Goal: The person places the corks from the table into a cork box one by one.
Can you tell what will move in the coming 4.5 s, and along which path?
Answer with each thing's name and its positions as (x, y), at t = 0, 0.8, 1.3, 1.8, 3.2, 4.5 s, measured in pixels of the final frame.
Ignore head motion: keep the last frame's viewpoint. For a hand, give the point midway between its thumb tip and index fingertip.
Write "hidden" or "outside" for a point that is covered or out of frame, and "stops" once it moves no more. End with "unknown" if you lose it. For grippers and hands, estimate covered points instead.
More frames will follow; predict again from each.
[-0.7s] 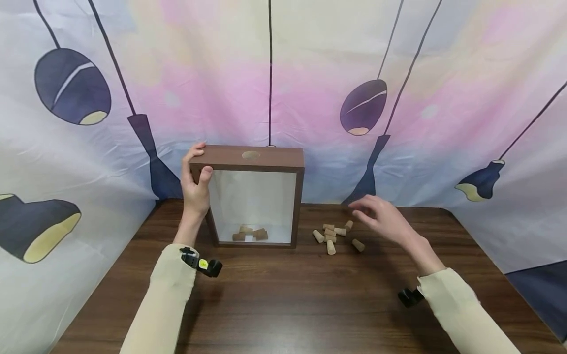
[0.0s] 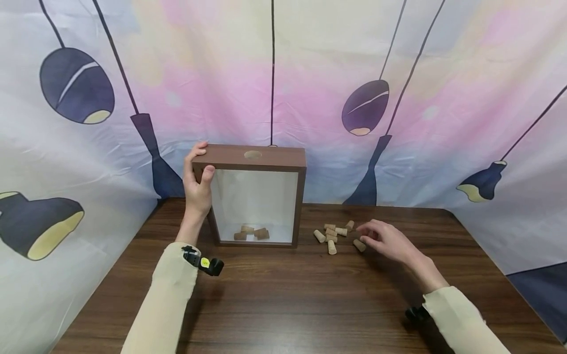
brown wine cork: (360, 245) (359, 245) (359, 239) (354, 228) (337, 188) (301, 157)
right hand: (353, 235) (350, 245) (352, 239) (348, 229) (328, 190) (295, 160)

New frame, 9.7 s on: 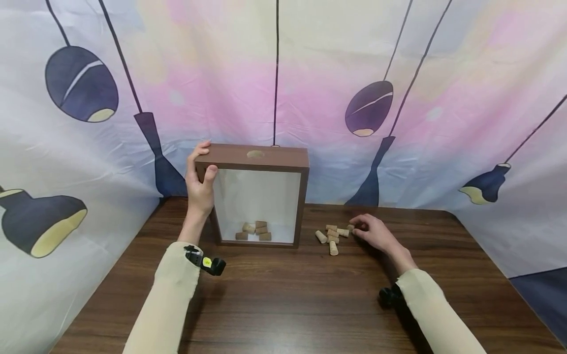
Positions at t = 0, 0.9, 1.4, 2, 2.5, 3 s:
tan wine cork: (352, 227) (354, 222) (351, 209) (345, 189) (337, 175) (315, 162)
right hand: (345, 227) (349, 220) (346, 209) (341, 190) (332, 173) (309, 161)

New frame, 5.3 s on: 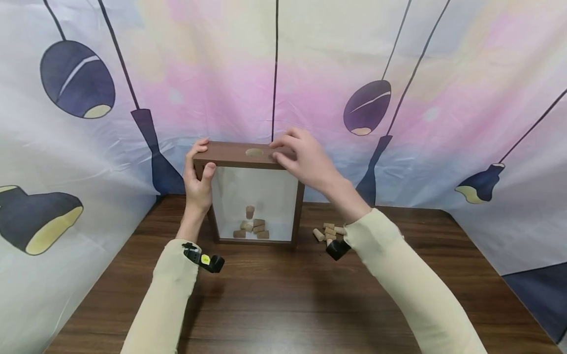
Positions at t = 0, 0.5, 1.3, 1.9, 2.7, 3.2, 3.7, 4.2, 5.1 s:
tan wine cork: (255, 191) (258, 231) stops
pale wine cork: (331, 247) (331, 247) (331, 247) (331, 247) (331, 247) (334, 247) (337, 242) (338, 237) (333, 198)
right hand: (264, 152) (305, 156) (325, 194) (327, 224) (322, 247) (324, 246) (328, 241) (328, 236) (327, 200)

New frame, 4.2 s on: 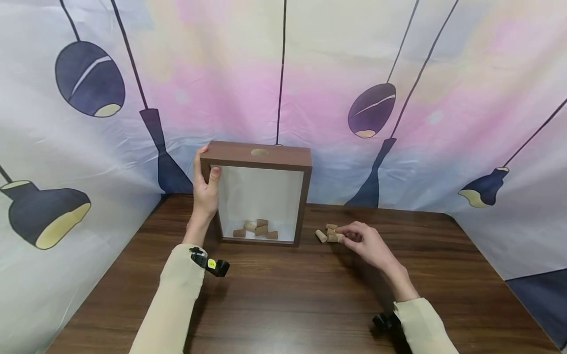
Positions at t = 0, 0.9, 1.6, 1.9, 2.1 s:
pale wine cork: (341, 237) (337, 198) (328, 163) (313, 157) (299, 156)
right hand: (331, 236) (330, 201) (322, 167) (305, 162) (290, 159)

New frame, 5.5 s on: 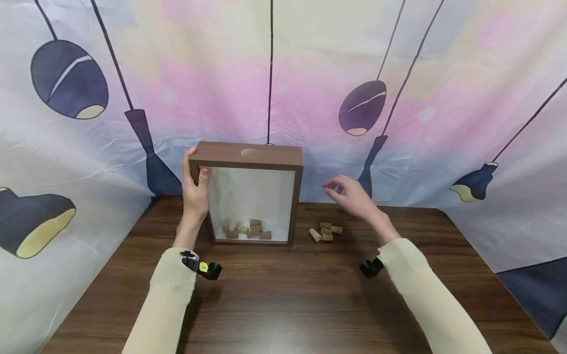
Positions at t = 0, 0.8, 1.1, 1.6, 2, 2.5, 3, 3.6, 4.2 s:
pale wine cork: (337, 230) (337, 230) (337, 230) (337, 229) (338, 229) (342, 221) (341, 209) (339, 192) (332, 175)
right hand: (317, 189) (328, 219) (330, 225) (331, 230) (332, 229) (336, 222) (336, 209) (333, 195) (327, 177)

